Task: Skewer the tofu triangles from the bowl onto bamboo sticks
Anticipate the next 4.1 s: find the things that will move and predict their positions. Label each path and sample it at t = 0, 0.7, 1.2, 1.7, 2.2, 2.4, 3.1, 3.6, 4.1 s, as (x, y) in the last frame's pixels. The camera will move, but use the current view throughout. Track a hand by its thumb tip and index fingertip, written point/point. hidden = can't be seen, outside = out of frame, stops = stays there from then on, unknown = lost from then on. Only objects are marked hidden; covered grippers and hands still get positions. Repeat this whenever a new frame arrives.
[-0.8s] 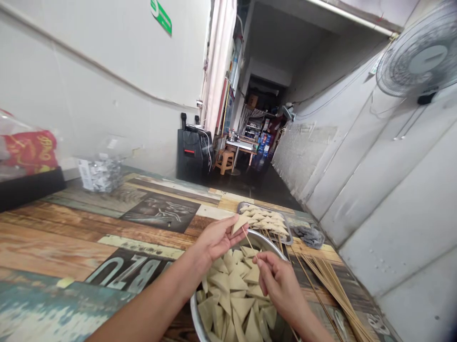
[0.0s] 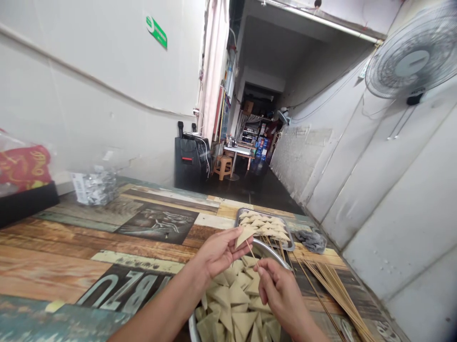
bamboo skewer: (256, 263) (258, 264) (249, 258) (248, 260) (247, 263) (261, 249) (267, 230) (267, 230) (256, 236)
tofu triangle: (246, 234) (249, 240) (220, 218) (231, 221) (242, 225) (246, 226) (263, 217) (263, 218) (248, 224)
tofu triangle: hidden hidden hidden hidden hidden hidden hidden (253, 254) (228, 221)
left hand: (242, 230)/(244, 229) (246, 235)/(249, 233) (218, 213)/(220, 211) unknown
right hand: (258, 268)/(255, 274) (259, 266)/(255, 272) (262, 276)/(256, 288) unknown

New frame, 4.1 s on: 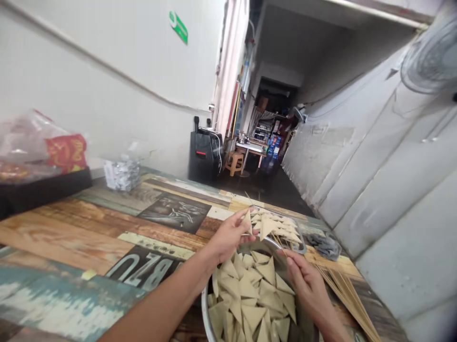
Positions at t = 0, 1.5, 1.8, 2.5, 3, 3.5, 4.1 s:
bamboo skewer: (275, 239) (267, 262) stops
tofu triangle: (267, 226) (259, 250) (259, 250) (259, 250) (259, 248) stops
tofu triangle: (247, 221) (235, 209) (235, 209) (236, 212) (239, 213) (240, 214) (250, 221)
left hand: (254, 222)/(253, 211) (232, 208)/(231, 208) (231, 208)/(230, 209) (233, 210)/(231, 210) (237, 208)/(238, 211) (238, 209)/(240, 211) (247, 215)/(248, 218)
right hand: (288, 259)/(279, 256) (277, 283)/(269, 283) (277, 283)/(268, 284) (277, 282)/(268, 282) (275, 283)/(268, 280) stops

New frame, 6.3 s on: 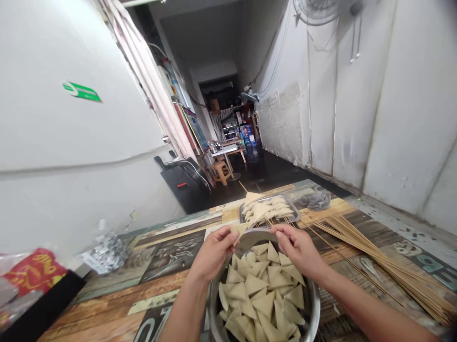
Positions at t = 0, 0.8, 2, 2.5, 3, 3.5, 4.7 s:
bamboo skewer: (263, 215) (261, 222) (253, 257) stops
tofu triangle: (258, 208) (254, 216) (242, 248) stops
tofu triangle: (251, 198) (245, 205) (226, 240) (227, 239) stops
tofu triangle: (239, 230) (226, 226) (203, 226) (205, 226) (208, 224) (212, 224) (215, 227)
left hand: (242, 235)/(244, 239) (223, 227)/(226, 226) (200, 227)/(202, 226) (202, 226)/(205, 225) (204, 226)/(206, 225) (209, 226)/(209, 226) (211, 225)/(214, 225)
right hand: (277, 234)/(270, 235) (273, 238)/(268, 238) (269, 264)/(261, 265) (268, 263)/(259, 263) (268, 263)/(259, 263) (268, 264)/(258, 262) (270, 267)/(257, 260)

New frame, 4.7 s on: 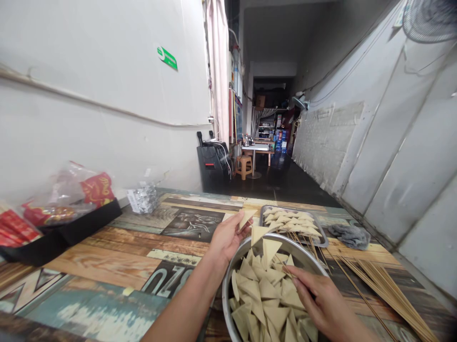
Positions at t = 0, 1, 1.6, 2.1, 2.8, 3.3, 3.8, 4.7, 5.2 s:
bamboo skewer: (280, 260) (279, 260) (320, 227) (308, 234) hidden hidden hidden hidden hidden
tofu triangle: (271, 249) (271, 247) (312, 220) hidden hidden hidden hidden hidden hidden
tofu triangle: (258, 233) (259, 232) (308, 211) hidden hidden hidden hidden hidden hidden
tofu triangle: (247, 217) (251, 219) (304, 201) hidden hidden hidden hidden hidden hidden
bamboo skewer: hidden hidden hidden hidden hidden hidden hidden (351, 313) outside
left hand: (244, 213)/(246, 214) (249, 216)/(251, 216) (269, 230)/(266, 225) (280, 253)/(275, 250) unknown
right hand: (297, 283)/(282, 269) (297, 282)/(283, 269) (325, 244)/(318, 242) (317, 244)/(319, 238) (376, 298)/(376, 287) unknown

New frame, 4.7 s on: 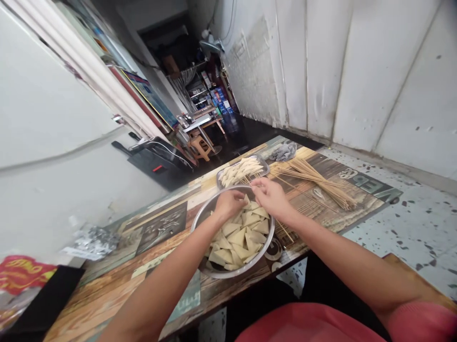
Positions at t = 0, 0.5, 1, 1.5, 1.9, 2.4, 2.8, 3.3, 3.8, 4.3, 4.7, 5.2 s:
bamboo skewer: (268, 204) (275, 221) (245, 234) (237, 225) (237, 226) (238, 225) (235, 222) (234, 221) (233, 222) (236, 219) (251, 214) (259, 213)
tofu triangle: hidden (227, 197) (210, 195) (211, 198) (213, 198) (214, 199) (213, 198) (213, 201) (212, 201) (218, 207) (240, 204) (248, 203)
left hand: (247, 202)/(245, 199) (234, 197)/(236, 201) (207, 196)/(205, 191) (207, 197)/(209, 195) (208, 198)/(211, 195) (211, 198)/(212, 194) (209, 198)/(212, 195) (208, 198)/(212, 194) (206, 197)/(210, 194) (211, 200)/(222, 203) (228, 229)/(222, 228) (227, 234)/(230, 233)
right hand: (253, 189)/(250, 188) (259, 201)/(255, 202) (243, 234)/(237, 230) (238, 229)/(232, 227) (236, 228)/(232, 227) (238, 228)/(232, 225) (234, 226)/(228, 220) (233, 226)/(228, 220) (231, 225)/(226, 215) (237, 223)/(228, 222) (254, 219)/(248, 216) (263, 217)/(255, 216)

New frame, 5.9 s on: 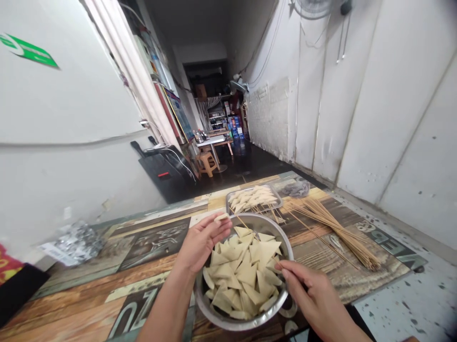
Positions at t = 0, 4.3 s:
tofu triangle: (222, 218) (233, 234)
left hand: (223, 222)/(225, 214) (229, 231)/(235, 231)

